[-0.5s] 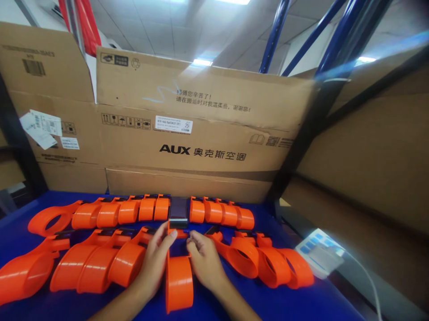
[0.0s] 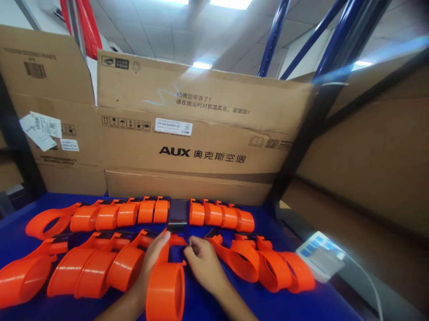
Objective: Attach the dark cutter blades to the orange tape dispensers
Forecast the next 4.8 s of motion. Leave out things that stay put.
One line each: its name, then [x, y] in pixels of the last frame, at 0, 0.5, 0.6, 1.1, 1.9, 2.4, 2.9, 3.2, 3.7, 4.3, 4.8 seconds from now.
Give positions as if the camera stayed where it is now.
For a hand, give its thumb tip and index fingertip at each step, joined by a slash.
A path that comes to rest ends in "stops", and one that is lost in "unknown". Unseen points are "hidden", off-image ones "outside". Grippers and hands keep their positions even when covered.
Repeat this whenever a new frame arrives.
orange tape dispenser: [166, 279] [167, 278] [167, 279] [167, 282] [177, 287] [176, 291] [175, 286] [179, 287] [177, 288] [176, 292] [167, 293]
black plastic cutter plate: [176, 227] [176, 226] [176, 226] [177, 229] [178, 236] [178, 239] [176, 234] [176, 236] [176, 237] [177, 242] [177, 243]
left hand: [170, 236]/[168, 236] [168, 236]/[166, 237] [169, 233]/[168, 239] [174, 233]/[172, 243] [181, 237]/[178, 239] [181, 239]/[180, 240] [177, 235]/[175, 235] [180, 238]/[178, 234] [182, 239]/[180, 235] [182, 238]/[183, 237] [177, 238]/[181, 236]
right hand: [187, 247]/[192, 254] [193, 253]/[188, 253] [194, 256]/[189, 256] [196, 273]/[187, 273] [187, 244]/[183, 232] [189, 249]/[182, 237] [189, 251]/[183, 227] [192, 254]/[184, 228] [193, 255]/[184, 230] [189, 252]/[184, 239] [202, 239]/[192, 242]

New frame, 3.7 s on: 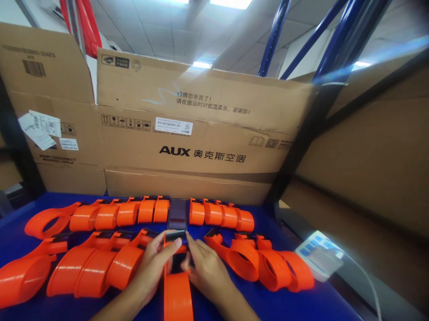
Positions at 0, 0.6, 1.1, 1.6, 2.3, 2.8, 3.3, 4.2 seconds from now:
orange tape dispenser: [177, 287] [176, 291] [167, 292] [172, 290] [173, 287] [173, 286] [176, 287] [175, 291]
black plastic cutter plate: [176, 236] [177, 241] [177, 242] [178, 241] [184, 240] [189, 239] [188, 236] hidden
right hand: [193, 254]/[184, 229] [189, 251]/[184, 238] [202, 238]/[192, 241] [192, 236]/[192, 228] [186, 243]/[180, 233] [184, 238]/[181, 232] [187, 236]/[183, 234] [183, 238]/[182, 240]

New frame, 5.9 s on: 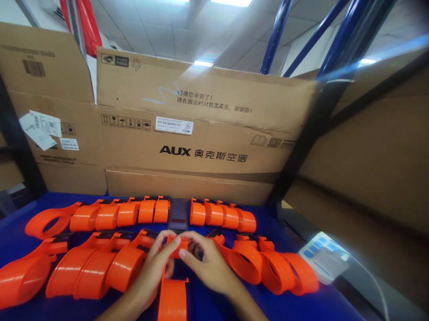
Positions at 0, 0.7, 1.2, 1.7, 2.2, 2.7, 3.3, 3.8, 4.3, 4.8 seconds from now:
orange tape dispenser: [172, 289] [209, 288] [205, 282] [177, 278] [151, 286] [141, 281] [129, 274] [125, 268] [116, 268] [116, 268]
orange tape dispenser: [127, 264] [127, 264] [127, 264] [131, 265] [132, 249] [164, 249] [190, 255] [187, 264] [185, 269] [179, 268]
orange tape dispenser: [95, 271] [95, 271] [95, 271] [95, 271] [95, 271] [95, 271] [95, 271] [95, 271] [84, 271] [84, 270]
orange tape dispenser: [69, 269] [69, 269] [69, 269] [69, 269] [69, 269] [69, 269] [69, 269] [69, 269] [54, 272] [55, 271]
black plastic cutter plate: hidden [153, 234] [153, 234] [152, 234] [148, 208] [177, 216] [194, 219] [191, 222] [188, 224] [186, 221]
left hand: [177, 237]/[177, 239] [178, 241]/[189, 239] [180, 253]/[186, 236] [121, 282]/[156, 250] [115, 261]/[151, 244] [154, 272]/[187, 254] [171, 222]/[179, 214] [158, 224]/[160, 222] [162, 223]/[163, 220] [182, 222]/[183, 217]
right hand: [180, 247]/[176, 237] [202, 229]/[199, 233] [204, 224]/[200, 228] [191, 228]/[189, 232] [170, 235]/[174, 237] unknown

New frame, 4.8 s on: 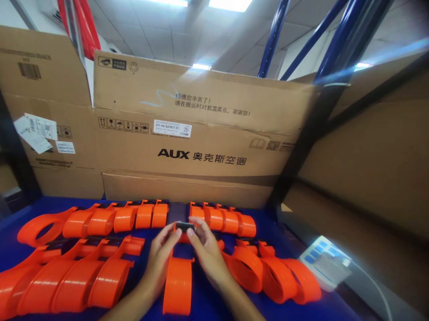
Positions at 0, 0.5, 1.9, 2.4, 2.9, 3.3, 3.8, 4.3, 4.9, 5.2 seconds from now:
orange tape dispenser: [178, 276] [174, 276] [166, 277] [170, 284] [171, 286] [174, 286] [173, 283] [174, 290] [174, 295] [173, 290]
black plastic cutter plate: [184, 226] [179, 225] [175, 222] [174, 225] [175, 226] [177, 227] [178, 229] [179, 236] [178, 238] [175, 234]
left hand: [180, 228]/[182, 222] [177, 230]/[177, 224] [166, 229]/[164, 229] [173, 230]/[175, 227] [173, 231]/[172, 229] [176, 231]/[176, 226] [179, 234]/[178, 227] [182, 239]/[182, 234] [183, 239]/[183, 239] [179, 234]/[178, 237]
right hand: [188, 230]/[189, 220] [185, 241]/[187, 248] [203, 257]/[198, 261] [200, 265]/[197, 261] [187, 277]/[189, 268] [174, 316]/[164, 274] [191, 254]/[183, 246] [188, 247]/[186, 230] [189, 250]/[183, 234] [187, 250]/[182, 227]

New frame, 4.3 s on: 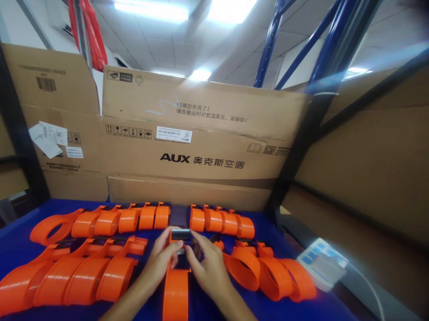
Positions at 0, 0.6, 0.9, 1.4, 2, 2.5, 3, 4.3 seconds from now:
orange tape dispenser: [176, 285] [175, 289] [174, 286] [176, 286] [175, 288] [171, 288] [173, 288] [172, 277]
silver metal blade: [180, 230] [179, 233] [176, 229] [177, 232] [177, 234] [176, 233] [177, 232] [169, 226]
left hand: [183, 238]/[183, 234] [184, 238]/[184, 239] [180, 234]/[179, 237] [183, 235]/[183, 236] [181, 234]/[183, 239] [179, 233]/[182, 237] [180, 234]/[180, 237] [165, 223]/[166, 235]
right hand: [189, 246]/[186, 230] [190, 249]/[184, 234] [188, 249]/[183, 227] [193, 253]/[184, 230] [188, 249]/[185, 236] [198, 237]/[193, 242] [199, 248]/[193, 245] [191, 241]/[188, 233]

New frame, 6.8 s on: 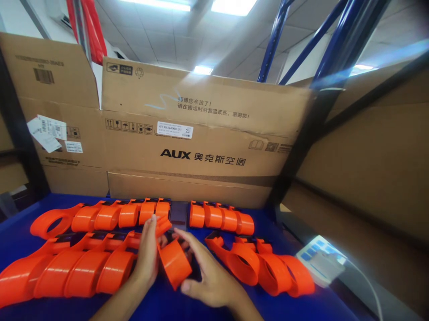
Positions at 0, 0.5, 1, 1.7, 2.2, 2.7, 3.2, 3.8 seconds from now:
orange tape dispenser: [173, 259] [199, 222] [260, 216] [263, 225] stops
orange tape dispenser: [241, 263] [241, 263] [241, 263] [241, 263] [227, 250] [174, 247] [180, 264] [177, 267]
right hand: [179, 284]/[178, 231] [212, 224]/[212, 210] [262, 208]/[267, 209] [238, 255]/[237, 246] [221, 230]/[226, 230] [187, 215]/[186, 223] [187, 231]/[188, 239] [188, 236]/[183, 242]

